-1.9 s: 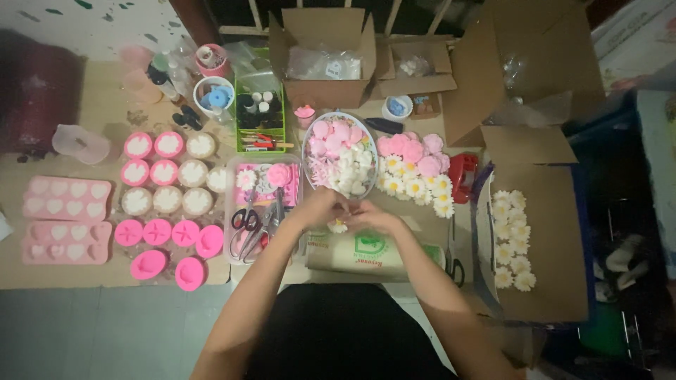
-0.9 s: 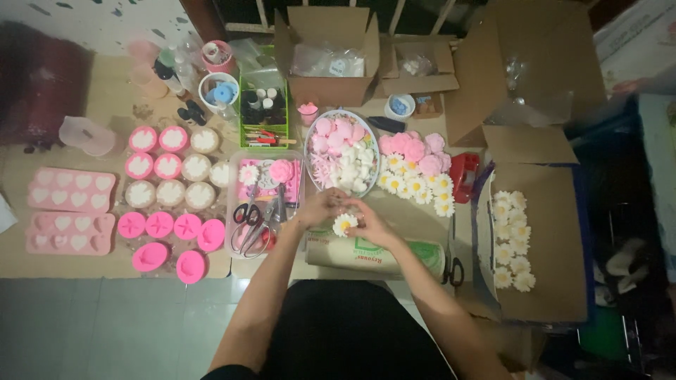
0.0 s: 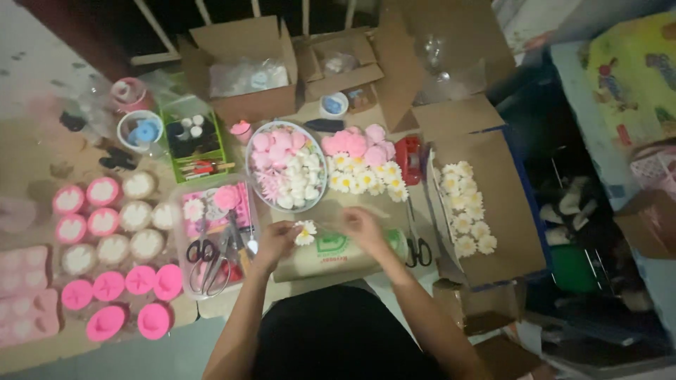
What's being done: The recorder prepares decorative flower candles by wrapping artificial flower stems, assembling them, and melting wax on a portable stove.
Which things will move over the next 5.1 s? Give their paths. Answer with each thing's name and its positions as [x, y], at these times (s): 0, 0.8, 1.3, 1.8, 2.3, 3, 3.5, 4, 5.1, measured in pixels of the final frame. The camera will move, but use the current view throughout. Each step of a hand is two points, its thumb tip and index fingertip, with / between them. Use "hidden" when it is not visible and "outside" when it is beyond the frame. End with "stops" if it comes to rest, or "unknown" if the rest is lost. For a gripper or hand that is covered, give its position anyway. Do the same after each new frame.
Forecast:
white daisy candle with yellow center: [305, 232] [310, 232] [309, 235] [306, 230] [309, 230] [308, 223] [283, 186] [266, 176] [320, 201]
large black-handled scissors: [416, 239] [434, 308] [359, 273] [360, 266] [356, 258] [341, 258] [334, 218] [292, 166] [265, 177]
left hand: [300, 227]/[300, 227] [303, 224]/[309, 229] [302, 226]/[308, 229] [301, 223]/[306, 229] [304, 222]/[307, 225] [305, 215]/[310, 217] [277, 184]/[282, 185] [251, 173]/[260, 175] [304, 193]/[312, 191]
right hand: [344, 226]/[344, 214] [428, 307]/[424, 317] [372, 269]/[367, 298] [365, 268]/[364, 288] [377, 274]/[383, 256] [363, 273]/[365, 251] [345, 233]/[353, 223] [307, 181]/[318, 169] [334, 193]/[331, 187]

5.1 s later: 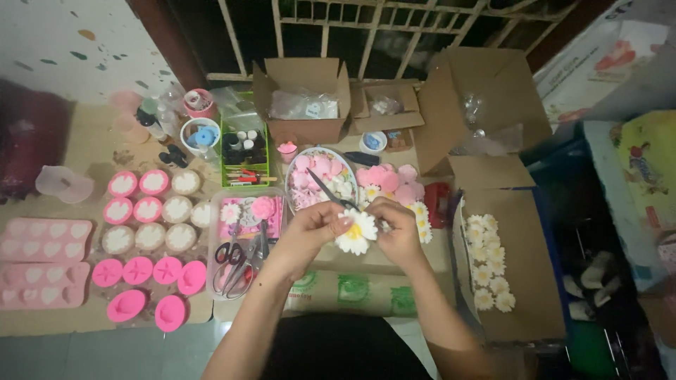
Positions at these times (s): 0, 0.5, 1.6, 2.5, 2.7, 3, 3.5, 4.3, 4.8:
white daisy candle with yellow center: [356, 231] [359, 249] [356, 217] [370, 232] [371, 236] [371, 262] [370, 229] [361, 238] [363, 239]
left hand: [345, 221]/[351, 221] [360, 236]/[356, 230] [349, 213]/[353, 205] [366, 230]/[367, 219] [369, 234]/[367, 219] [368, 254]/[373, 230] [373, 244]/[361, 199] [365, 248]/[360, 229] [364, 248]/[366, 227]
right hand: [369, 226]/[368, 220] [370, 239]/[369, 221] [390, 237]/[391, 217] [377, 237]/[372, 222] [378, 239]/[373, 224] [375, 245]/[379, 233] [376, 247]/[377, 238] [378, 230]/[387, 229] [379, 212]/[382, 213]

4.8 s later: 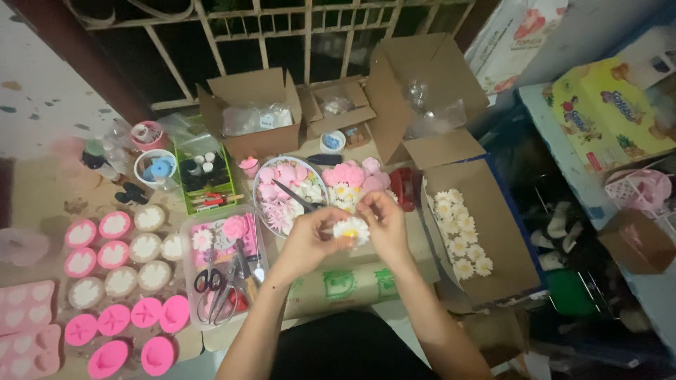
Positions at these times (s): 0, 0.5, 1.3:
white daisy candle with yellow center: [351, 232] [352, 238] [420, 229]
left hand: [353, 240]/[351, 220] [351, 244]/[337, 214] [427, 234]/[426, 215]
right hand: [361, 205]/[364, 206] [355, 229]/[347, 220] [438, 237]/[431, 228]

